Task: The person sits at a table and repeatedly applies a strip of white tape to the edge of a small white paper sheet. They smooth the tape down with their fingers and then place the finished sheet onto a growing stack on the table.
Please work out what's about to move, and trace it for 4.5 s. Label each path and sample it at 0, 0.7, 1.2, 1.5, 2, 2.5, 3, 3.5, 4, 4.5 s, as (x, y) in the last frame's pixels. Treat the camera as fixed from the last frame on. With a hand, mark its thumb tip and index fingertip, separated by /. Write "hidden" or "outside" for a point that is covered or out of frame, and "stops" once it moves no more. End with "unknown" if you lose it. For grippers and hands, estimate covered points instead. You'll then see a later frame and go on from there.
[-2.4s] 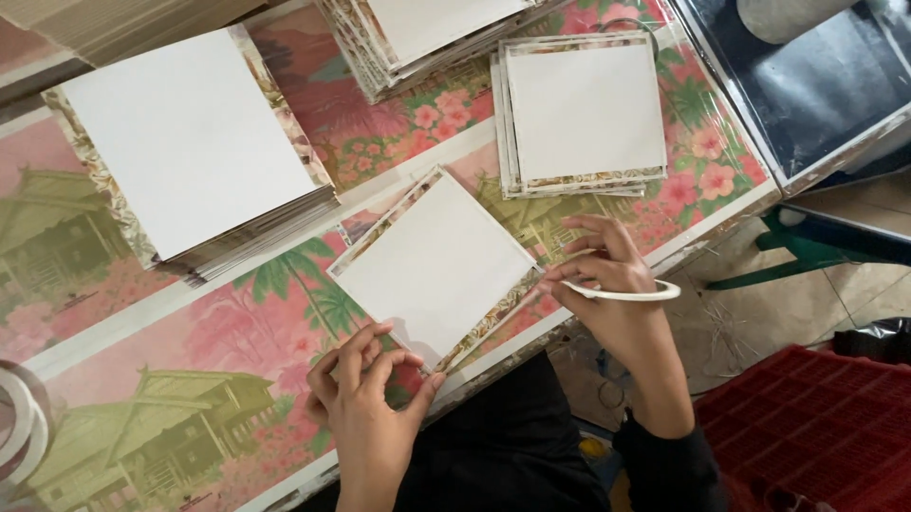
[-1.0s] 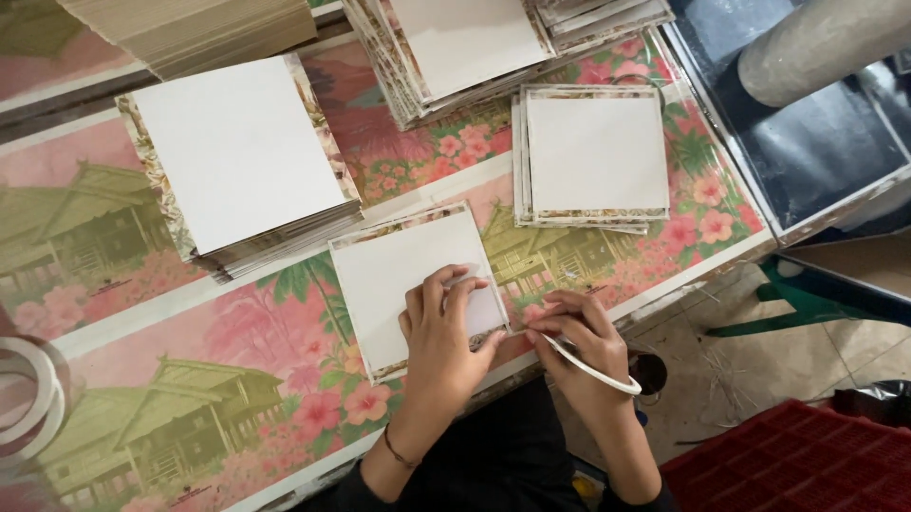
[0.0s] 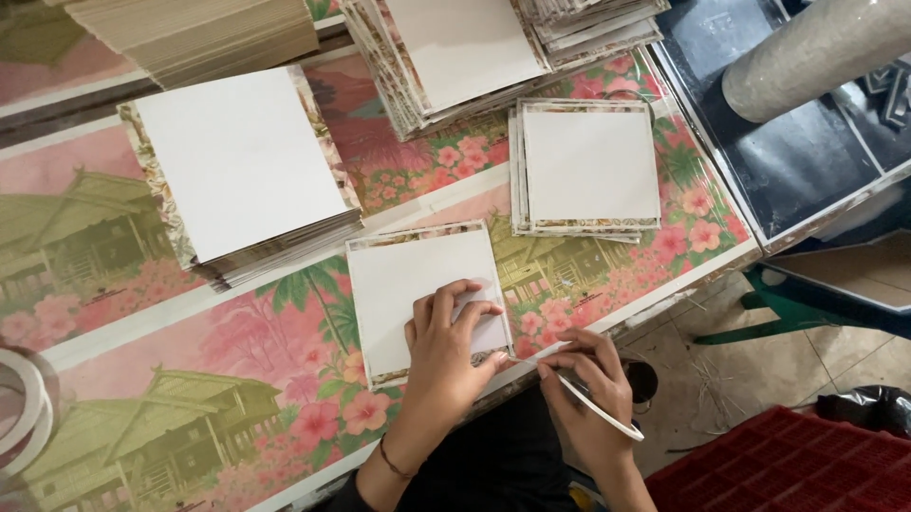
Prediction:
thin white tape roll: (599, 405) (604, 408) (603, 432) (601, 443) (623, 450) (587, 447) (670, 330) (594, 381) (466, 446) (409, 445)
white sheet with floral borders: (428, 303) (426, 304) (426, 302) (429, 302) (427, 319) (447, 361) (571, 217) (570, 171) stops
white sheet with floral borders: (239, 164) (239, 164) (239, 164) (239, 164) (239, 164) (239, 164) (239, 164) (279, 211) (348, 337) (345, 337)
left hand: (504, 360)/(497, 316) (511, 358)/(505, 324) (511, 360)/(505, 325) (509, 361)/(503, 327) (510, 401)/(484, 336) (418, 368)/(450, 366) (298, 327)/(278, 272) (282, 310)/(291, 272) (322, 432)/(313, 417) (308, 437)/(301, 423)
right hand: (544, 364)/(542, 363) (547, 371)/(543, 367) (545, 384)/(539, 378) (546, 393)/(539, 385) (568, 397)/(585, 363) (529, 401)/(537, 362) (620, 280)/(661, 240) (542, 322)/(539, 311) (389, 423)/(389, 419) (339, 438)/(344, 438)

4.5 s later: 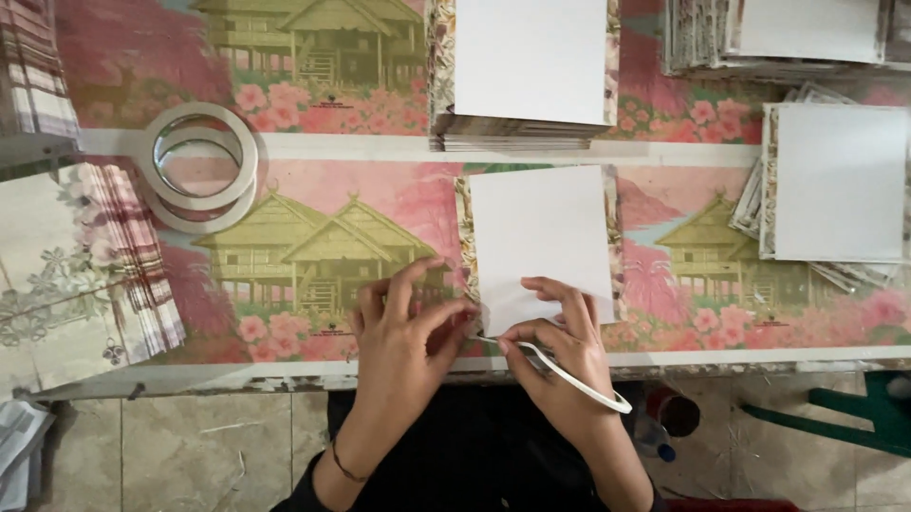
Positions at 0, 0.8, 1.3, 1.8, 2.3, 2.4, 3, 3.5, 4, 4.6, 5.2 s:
thin white tape roll: (578, 378) (713, 372) (693, 371) (632, 432) (595, 423) (604, 434) (612, 386) (614, 378) (747, 339) (694, 370) (583, 392)
white sheet with floral borders: (539, 249) (540, 249) (538, 249) (573, 276) (556, 246) (554, 250) (555, 248) (552, 247) (549, 247) (551, 249) (581, 256)
left hand: (475, 326)/(474, 310) (485, 338)/(471, 315) (481, 337)/(472, 317) (524, 334)/(510, 303) (508, 336)/(505, 311) (503, 338)/(503, 311) (502, 345)/(503, 315) (518, 344)/(502, 314) (511, 348)/(498, 318) (483, 332)/(471, 296) (511, 334)/(508, 317)
right hand: (505, 340)/(508, 343) (626, 327)/(636, 318) (627, 316)/(632, 315) (575, 387)/(575, 390) (509, 388)/(523, 338) (523, 395)/(530, 359) (547, 333)/(549, 335) (545, 333)/(548, 335) (663, 296)/(672, 290) (631, 329)/(640, 323) (521, 348)/(521, 340)

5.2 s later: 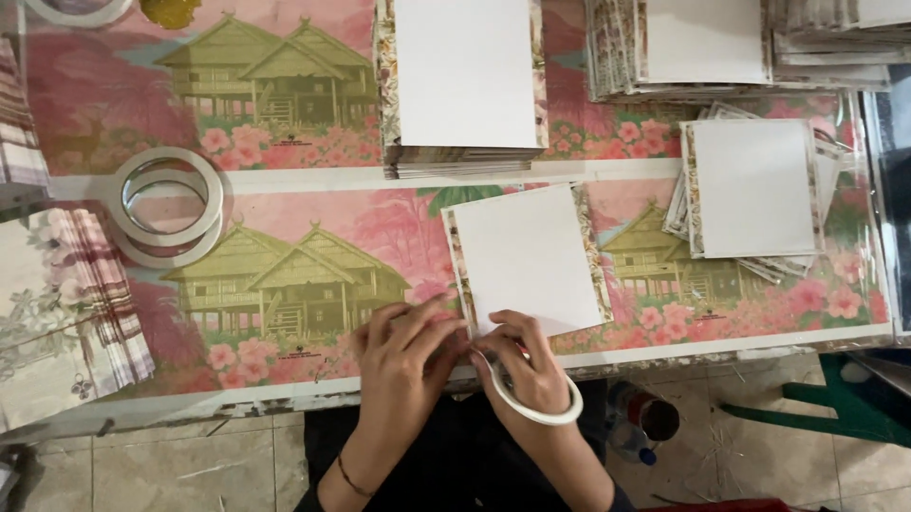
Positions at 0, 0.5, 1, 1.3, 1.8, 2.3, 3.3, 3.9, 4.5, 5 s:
thin white tape roll: (537, 390) (561, 408) (562, 383) (609, 379) (677, 353) (579, 400) (576, 391) (656, 360) (668, 348) (627, 386)
white sheet with floral borders: (527, 265) (527, 267) (527, 263) (525, 267) (523, 265) (524, 272) (523, 265) (521, 266) (519, 267) (501, 260)
left hand: (468, 341)/(464, 326) (473, 345)/(472, 320) (481, 353)/(463, 349) (481, 354)/(463, 348) (476, 353)/(463, 350) (453, 313)/(435, 280) (486, 355)/(479, 332) (490, 360)/(477, 334) (486, 362)/(473, 333) (509, 335)/(503, 280)
right hand: (478, 353)/(478, 346) (500, 360)/(501, 350) (501, 338)/(510, 344) (532, 350)/(538, 333) (611, 314)/(619, 315) (527, 369)/(529, 372) (513, 350)/(517, 351) (577, 336)/(585, 324) (609, 311)/(616, 308) (574, 339)/(576, 336)

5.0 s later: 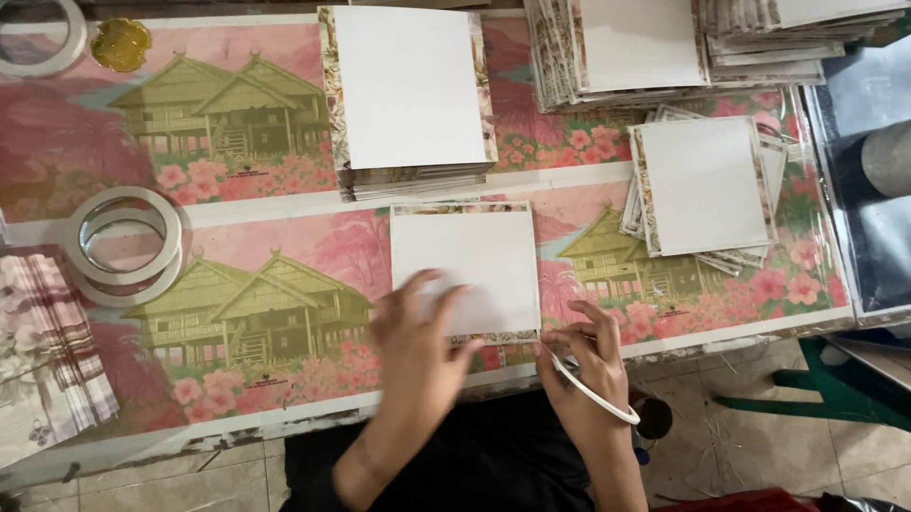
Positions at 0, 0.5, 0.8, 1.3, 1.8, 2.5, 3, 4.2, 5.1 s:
thin white tape roll: (594, 388) (604, 400) (631, 451) (730, 422) (736, 352) (551, 397) (470, 382) (587, 347) (551, 420)
white sheet with floral borders: (465, 273) (464, 278) (466, 275) (585, 326) (691, 185) stops
white sheet with floral borders: (407, 87) (407, 87) (407, 87) (407, 87) (405, 88) (425, 274) (423, 269) (429, 270) (459, 298)
left hand: (478, 346)/(466, 292) (531, 341)/(521, 275) (534, 340)/(518, 263) (522, 379)/(510, 309) (408, 196)/(402, 129) (422, 359)/(413, 330) (374, 348)/(379, 344) (384, 360)/(376, 347) (421, 360)/(412, 342)
right hand: (540, 345)/(543, 342) (551, 351)/(555, 345) (575, 384)/(579, 380) (669, 361)/(697, 349) (691, 289)/(727, 273) (488, 353)/(487, 337) (399, 361)/(399, 361) (524, 318)/(531, 313) (493, 390)/(496, 392)

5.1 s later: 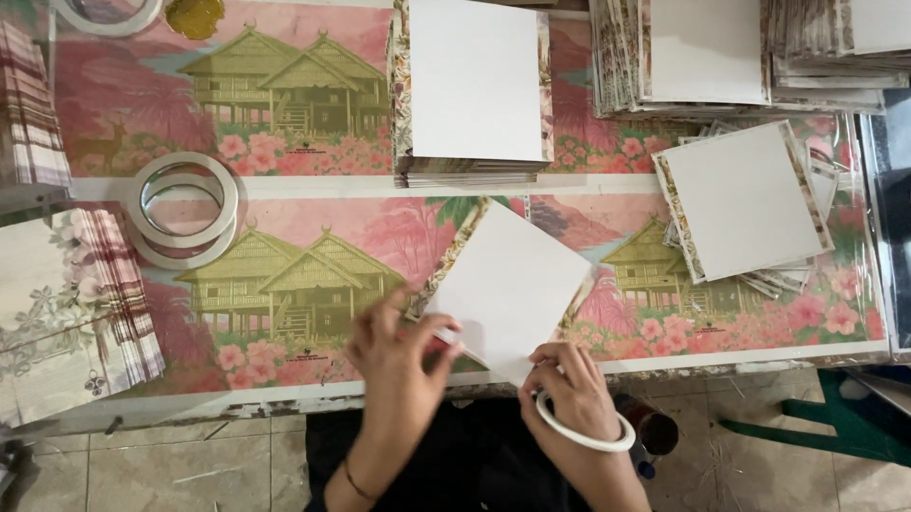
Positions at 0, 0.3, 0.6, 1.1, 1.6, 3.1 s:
thin white tape roll: (585, 421) (531, 410) (551, 427) (555, 396) (593, 375) (552, 403)
white sheet with floral borders: (504, 292) (499, 275) (495, 271) (497, 276) (497, 277) (515, 283)
left hand: (458, 349)/(452, 331) (463, 344)/(463, 340) (466, 359)/(458, 339) (472, 371)/(460, 340) (482, 370)/(465, 347) (479, 348)/(448, 313)
right hand: (527, 386)/(530, 388) (475, 381)/(475, 357) (488, 392)/(482, 364) (497, 355)/(501, 357) (518, 361)/(523, 339) (490, 378)/(496, 375)

